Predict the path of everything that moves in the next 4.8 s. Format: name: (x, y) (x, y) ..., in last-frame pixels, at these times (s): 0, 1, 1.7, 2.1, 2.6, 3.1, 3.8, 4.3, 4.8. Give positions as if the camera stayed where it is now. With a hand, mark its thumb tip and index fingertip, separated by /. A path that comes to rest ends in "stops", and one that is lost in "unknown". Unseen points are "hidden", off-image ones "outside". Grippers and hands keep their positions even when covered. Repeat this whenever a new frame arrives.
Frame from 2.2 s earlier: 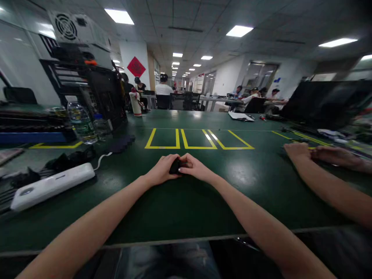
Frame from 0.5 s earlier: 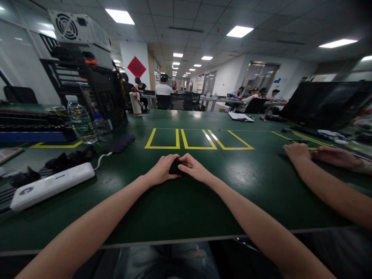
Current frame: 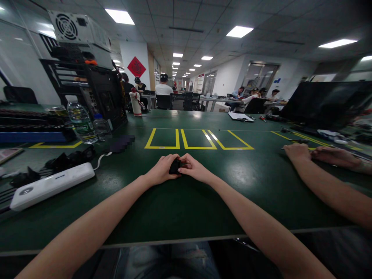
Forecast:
small black plastic device: (175, 167) (175, 167) (174, 164) (174, 162) (119, 186) (100, 191) (173, 165) stops
left hand: (180, 176)/(182, 158) (180, 176)/(182, 158) (180, 172)/(178, 157) (179, 170)/(176, 158) (125, 196)/(127, 174) (109, 200)/(111, 179) (178, 174)/(180, 158) stops
right hand: (180, 170)/(179, 163) (180, 167)/(180, 162) (183, 163)/(181, 159) (182, 171)/(183, 162) (129, 196)/(125, 175) (102, 200)/(110, 183) (178, 172)/(178, 161) (177, 165)/(177, 159) (178, 169)/(177, 162)

